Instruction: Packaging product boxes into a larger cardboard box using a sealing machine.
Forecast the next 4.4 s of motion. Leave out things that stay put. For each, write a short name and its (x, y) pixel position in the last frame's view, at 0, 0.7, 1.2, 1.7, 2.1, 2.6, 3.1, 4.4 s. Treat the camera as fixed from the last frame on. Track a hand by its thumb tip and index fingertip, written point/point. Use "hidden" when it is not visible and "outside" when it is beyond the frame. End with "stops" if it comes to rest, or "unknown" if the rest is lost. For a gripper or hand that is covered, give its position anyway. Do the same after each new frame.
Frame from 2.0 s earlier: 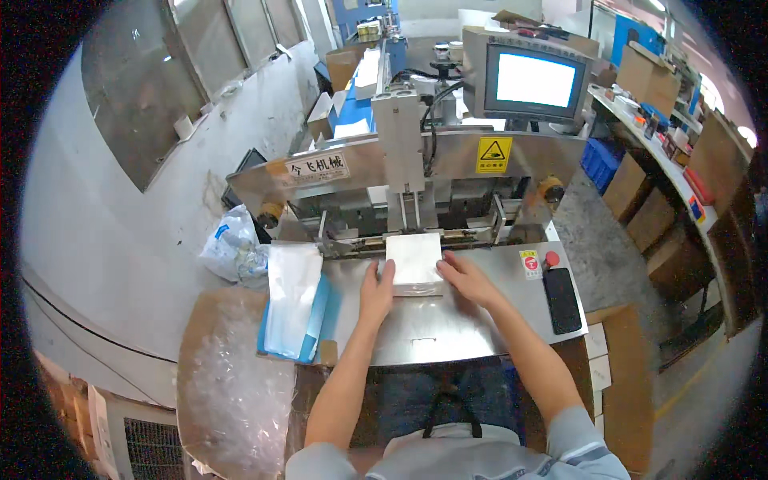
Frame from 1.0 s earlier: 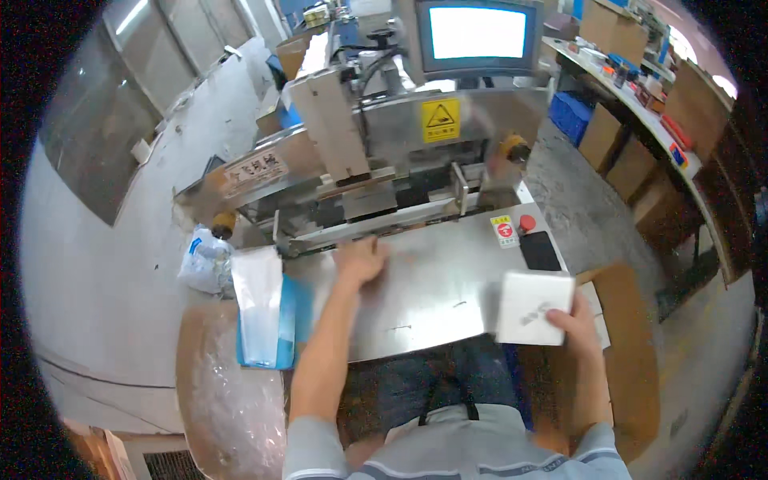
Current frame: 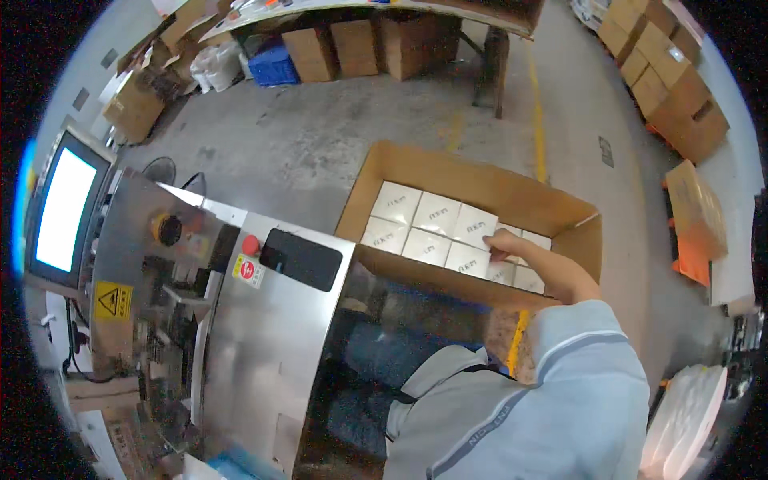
clear plastic bag: hidden (226, 477) (244, 436) (286, 438) (338, 430) (262, 397) (214, 370) (219, 367)
left hand: (229, 451)/(226, 437) outside (257, 461)/(249, 453) (302, 439)/(286, 436) (338, 431)/(335, 425) (235, 404)/(239, 402) (183, 365)/(178, 364) (266, 411)/(243, 426)
right hand: (487, 241)/(494, 247) (417, 184)/(415, 171) (274, 391)/(233, 361) (298, 428)/(290, 421) (348, 426)/(345, 419) (242, 355)/(247, 346) (194, 358)/(190, 344) (187, 346)/(184, 337)

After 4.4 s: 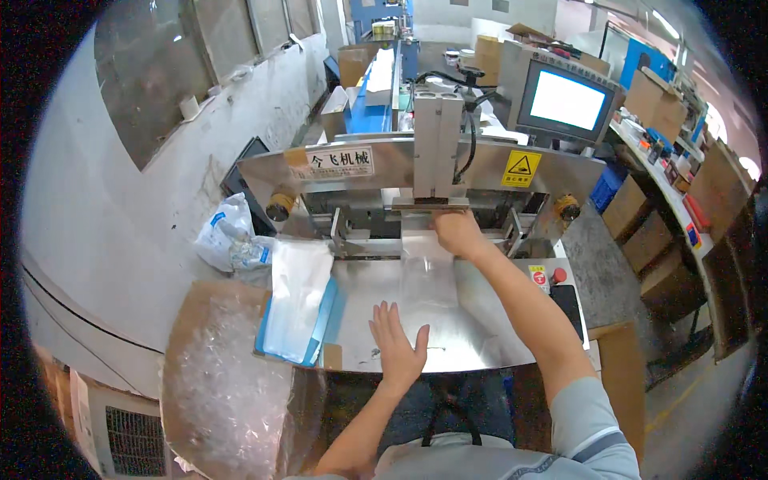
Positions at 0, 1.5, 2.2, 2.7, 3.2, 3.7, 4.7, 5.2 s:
white product box: hidden (462, 294) (573, 358) (568, 462) (578, 438) hidden hidden hidden
clear plastic bag: hidden hidden hidden hidden hidden (289, 288) (460, 373) (460, 383)
left hand: (428, 329)/(397, 308) (463, 332)/(455, 306) (375, 244)/(369, 236) (403, 272)/(399, 262) (217, 316)/(212, 297) (275, 275)/(266, 277) (452, 380)/(445, 367) (441, 388)/(434, 383)
right hand: (439, 230)/(443, 225) (492, 290)/(478, 288) (584, 367)/(591, 342) (577, 474)/(570, 477) (596, 425)/(600, 421) (606, 363)/(610, 352) (479, 369)/(489, 362) (490, 394)/(491, 391)

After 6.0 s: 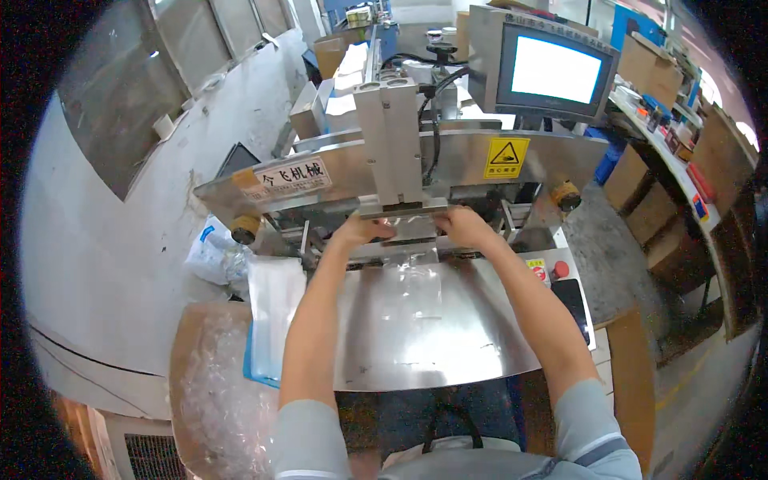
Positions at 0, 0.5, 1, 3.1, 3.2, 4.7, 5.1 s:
white product box: hidden hidden hidden (479, 346) (497, 348) hidden hidden
left hand: (394, 229)/(395, 225) (442, 347)/(426, 326) (439, 347)/(422, 329) (434, 295)/(426, 273) (439, 285)/(426, 256) (251, 307)/(242, 295) (257, 287)/(254, 281)
right hand: (442, 229)/(443, 227) (432, 256)/(432, 228) (434, 243)/(436, 220) (495, 355)/(501, 307) (514, 357)/(522, 313) (639, 383)/(639, 380) (635, 344)/(637, 331)

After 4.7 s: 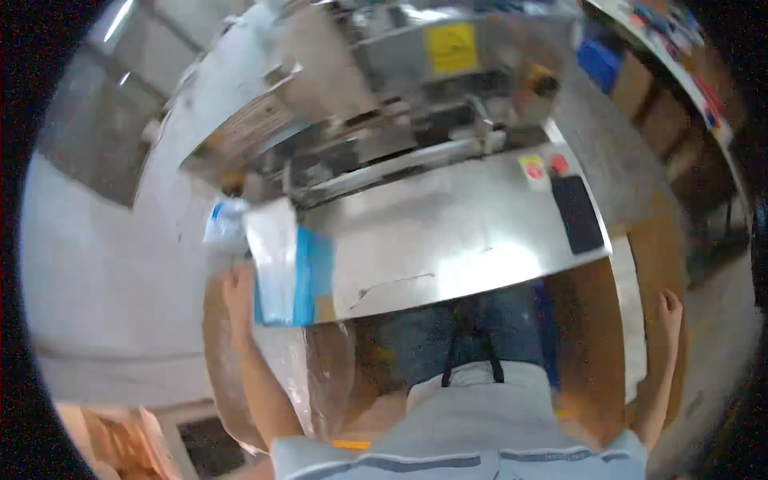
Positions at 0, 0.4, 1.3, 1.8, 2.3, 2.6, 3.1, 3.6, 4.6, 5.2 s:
clear plastic bag: hidden (274, 256) (435, 314) (451, 311) (420, 239) (407, 176) (394, 191) (400, 190) hidden hidden
left hand: (252, 271)/(244, 263) (247, 249)/(244, 244) (435, 313)/(427, 306) (437, 320)/(435, 313) (387, 222)/(385, 225) (379, 160)/(377, 164) (435, 261)/(411, 238) (432, 268)/(412, 249) (405, 266)/(372, 251) (381, 197)/(369, 199)
right hand: (664, 297)/(664, 292) (650, 247)/(651, 232) (464, 309)/(468, 301) (480, 321)/(482, 316) (441, 205)/(452, 204) (427, 143)/(431, 144) (407, 176)/(402, 148) (406, 166)/(403, 146) (437, 185)/(437, 156) (420, 197)/(429, 175)

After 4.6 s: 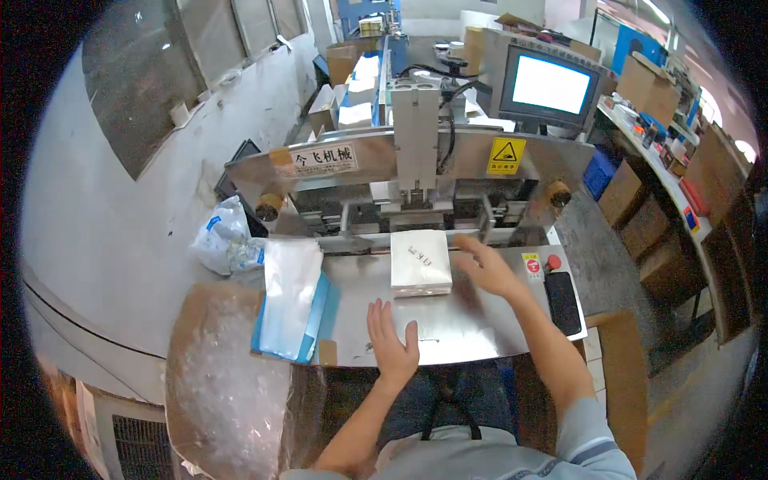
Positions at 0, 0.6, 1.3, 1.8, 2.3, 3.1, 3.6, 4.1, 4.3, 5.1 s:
white product box: (420, 262) (420, 262) (518, 334) (616, 456) (561, 468) (584, 467) hidden hidden hidden hidden
clear plastic bag: hidden hidden hidden hidden hidden hidden (409, 289) (458, 368) (464, 372) (434, 337)
left hand: (415, 325)/(389, 305) (405, 260)/(388, 258) (404, 237)/(395, 237) (368, 228)/(367, 226) (310, 272)/(298, 253) (269, 254)/(263, 253) (370, 302)/(375, 294) (445, 370)/(443, 370) (447, 369)/(443, 347) (414, 321)/(408, 320)
right hand: (458, 261)/(460, 236) (442, 268)/(448, 251) (527, 336)/(531, 304) (612, 458)/(630, 457) (561, 477)/(564, 477) (589, 399)/(595, 393) (573, 341)/(587, 309) (487, 340)/(491, 337) (479, 363)/(486, 356) (473, 325)/(475, 321)

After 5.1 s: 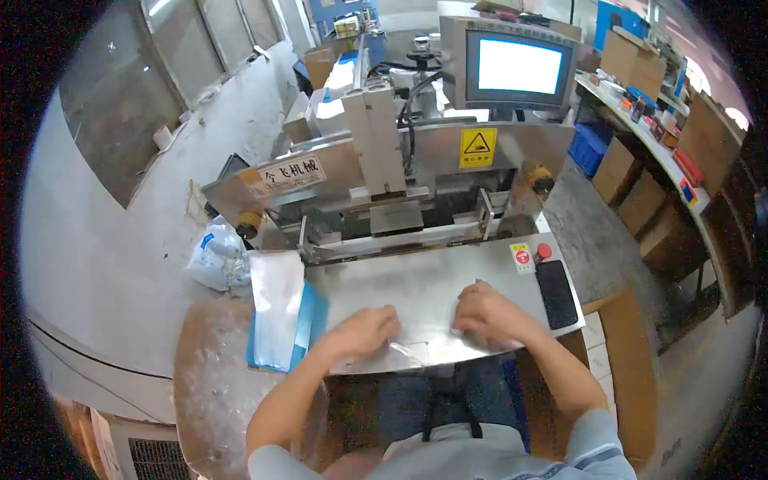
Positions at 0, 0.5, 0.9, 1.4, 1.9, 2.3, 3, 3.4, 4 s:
white product box: hidden hidden hidden hidden hidden hidden (402, 264) (402, 264) (417, 288)
clear plastic bag: (422, 341) (393, 237) (404, 258) (399, 258) (402, 259) (402, 258) hidden hidden hidden
left hand: (401, 326)/(396, 324) (383, 224)/(385, 220) (432, 313)/(410, 291) (439, 319)/(415, 295) (438, 321)/(418, 299) (436, 321)/(417, 300) (411, 312)/(373, 294) (388, 293)/(360, 283) (414, 285)/(393, 279)
right hand: (461, 326)/(463, 321) (429, 218)/(430, 217) (418, 243)/(414, 220) (407, 242)/(415, 217) (403, 237)/(415, 214) (399, 227)/(407, 205) (423, 231)/(430, 211) (438, 261)/(444, 244) (448, 283)/(460, 248)

